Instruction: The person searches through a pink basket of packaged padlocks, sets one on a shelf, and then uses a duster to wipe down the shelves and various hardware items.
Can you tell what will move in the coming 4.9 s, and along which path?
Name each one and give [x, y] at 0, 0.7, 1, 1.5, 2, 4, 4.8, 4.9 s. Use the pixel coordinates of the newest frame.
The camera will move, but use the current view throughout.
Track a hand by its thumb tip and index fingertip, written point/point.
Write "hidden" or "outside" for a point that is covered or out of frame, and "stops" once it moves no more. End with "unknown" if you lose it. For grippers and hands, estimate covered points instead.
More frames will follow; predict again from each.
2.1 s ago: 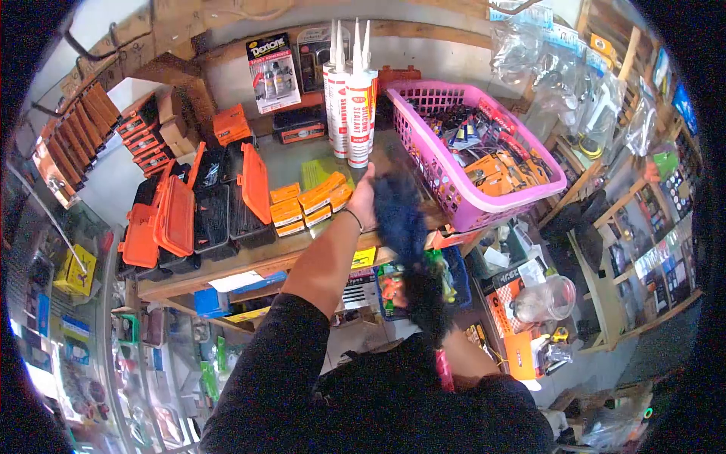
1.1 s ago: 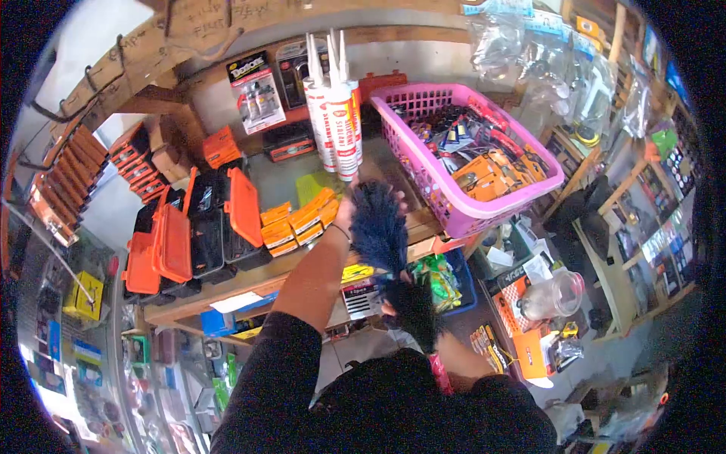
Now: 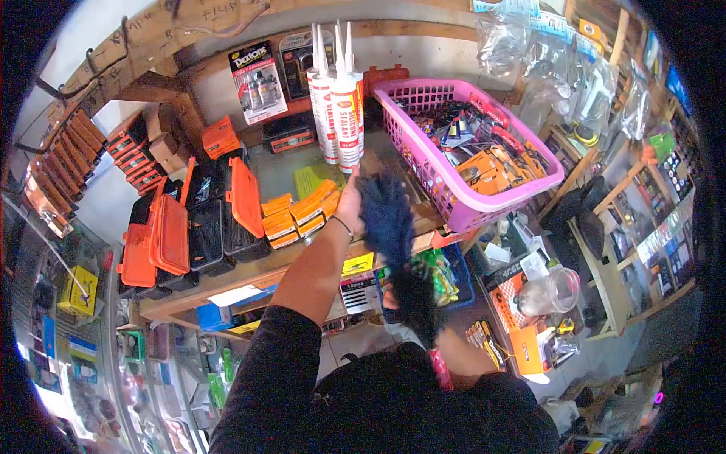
blue and black feather duster: [399, 261] [393, 263] [395, 263] [420, 245] [396, 260] [420, 239] [392, 261] [397, 256]
left hand: [357, 166]/[396, 180] [356, 165]/[395, 176] [351, 166]/[394, 177] [358, 168]/[393, 179] [350, 168]/[389, 180] [345, 173]/[389, 188] stops
right hand: [389, 294]/[391, 287] [393, 291]/[395, 281] [389, 284]/[385, 293] [410, 268]/[410, 279] [403, 278]/[396, 282] [405, 273]/[397, 276] [409, 275]/[401, 282] [413, 274]/[406, 280]

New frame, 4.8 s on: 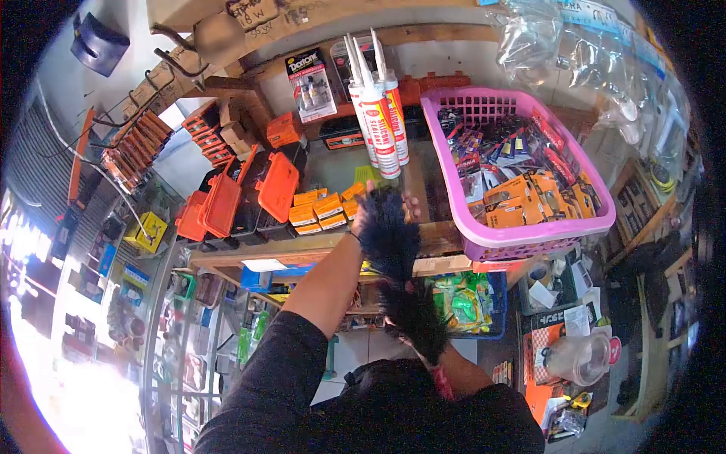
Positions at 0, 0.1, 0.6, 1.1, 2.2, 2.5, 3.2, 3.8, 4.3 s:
blue and black feather duster: [399, 272] [408, 268] [419, 267] [420, 260] [401, 271] [413, 267] [417, 262] [408, 266] [416, 272]
right hand: [411, 291]/[402, 294] [418, 291]/[410, 295] [408, 301]/[404, 295] [391, 289]/[395, 289] [402, 282]/[407, 282] [398, 306]/[405, 303] [411, 291]/[414, 284] [421, 283]/[407, 286] [389, 306]/[404, 289]

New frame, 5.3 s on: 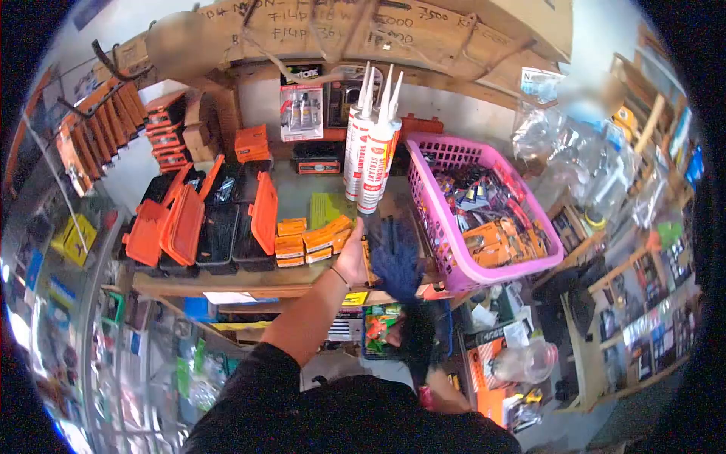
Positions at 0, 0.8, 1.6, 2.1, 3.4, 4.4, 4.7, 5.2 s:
blue and black feather duster: [406, 295] [399, 293] [403, 287] [406, 289] [415, 293] [433, 283] [434, 284] [422, 290]
padlock in orange card packaging: [370, 260] hidden hidden hidden hidden [386, 257] stops
left hand: [360, 216]/[395, 230] [371, 214]/[407, 219] [372, 216]/[405, 225] [362, 215]/[402, 219] [363, 221]/[400, 224] [363, 219]/[402, 221] stops
right hand: [379, 341]/[386, 316] [427, 353]/[424, 346] [419, 319]/[409, 322] [402, 308]/[389, 308] [398, 307]/[386, 310] [427, 307]/[417, 313] [437, 312]/[427, 317] [432, 309]/[423, 316]

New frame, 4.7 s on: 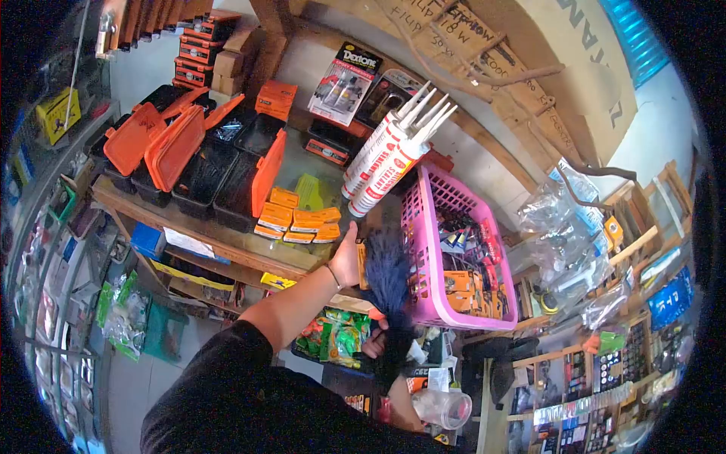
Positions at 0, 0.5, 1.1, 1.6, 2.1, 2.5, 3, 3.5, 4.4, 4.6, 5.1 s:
blue and black feather duster: [392, 306] [382, 309] [387, 310] [363, 308] [394, 312] [390, 325] [359, 313] [377, 306] [371, 308] [375, 302] [384, 303]
left hand: [354, 219]/[389, 237] [355, 221]/[391, 234] [357, 220]/[392, 234] [361, 221]/[395, 241] [361, 220]/[391, 236] [383, 241]/[392, 244] [366, 222]/[400, 241] [363, 218]/[397, 238] stops
right hand: [386, 334]/[375, 336] [386, 329]/[374, 333] [384, 332]/[375, 338] [379, 321]/[365, 336] [392, 337]/[380, 342] [409, 337]/[396, 346] [367, 324]/[358, 325] [369, 326]/[371, 320] [375, 320]/[374, 324] [376, 319]/[373, 320] [372, 321]/[378, 319]

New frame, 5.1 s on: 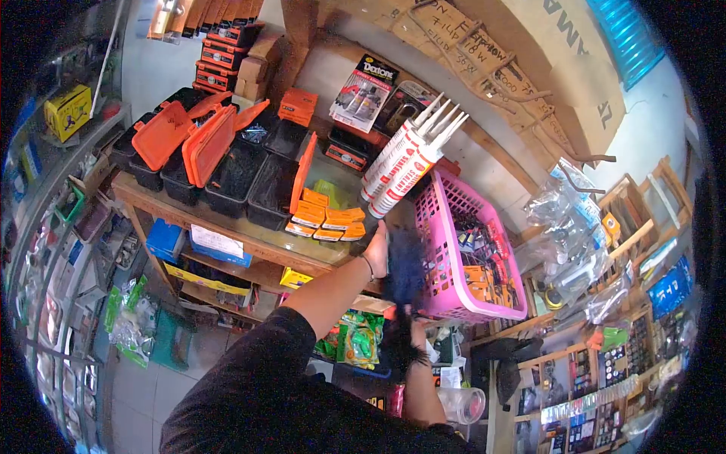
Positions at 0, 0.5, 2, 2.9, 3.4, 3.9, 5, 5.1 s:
blue and black feather duster: [403, 300] [402, 299] [382, 292] [380, 296] [389, 291] [380, 299] [378, 292] [364, 296]
padlock in orange card packaging: hidden hidden hidden [406, 250] [385, 245] hidden hidden [403, 250]
left hand: [381, 216]/[412, 235] [381, 217]/[412, 232] [383, 217]/[414, 230] [395, 221]/[417, 232] [392, 217]/[408, 229] [394, 223]/[412, 232] [388, 218]/[411, 234] [388, 221]/[415, 239]
right hand: [393, 316]/[396, 315] [401, 311]/[394, 319] [398, 310]/[387, 311] [390, 309]/[377, 315] [387, 307]/[382, 313] [385, 309]/[378, 313] [374, 308]/[370, 308] [364, 307]/[359, 306]

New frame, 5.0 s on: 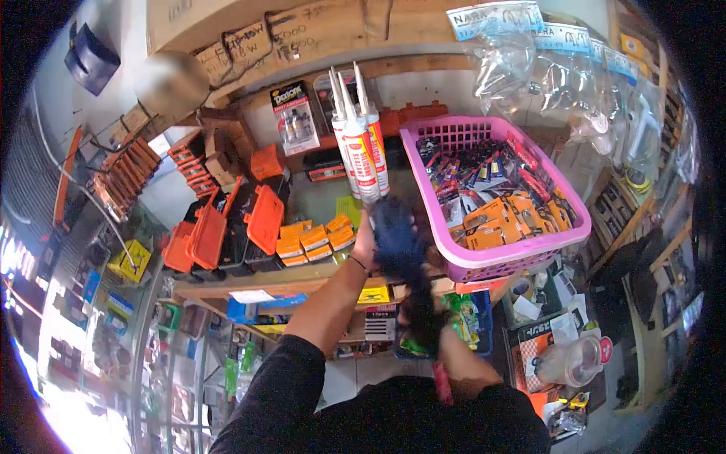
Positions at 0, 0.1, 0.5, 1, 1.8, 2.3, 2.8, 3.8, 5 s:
blue and black feather duster: [411, 278] [394, 288] [405, 283] [404, 287] [416, 281] [420, 279] [397, 283] [412, 280] [397, 285]
padlock in orange card packaging: hidden [399, 229] hidden hidden [379, 230] [379, 233] [399, 227] [378, 226] [403, 232]
right hand: [412, 295]/[409, 297] [397, 300]/[395, 300] [414, 295]/[403, 300] [405, 307]/[401, 312] [422, 297]/[415, 300] [414, 298]/[407, 299] [400, 291]/[400, 290] [406, 303]/[401, 307] [401, 295]/[395, 298]

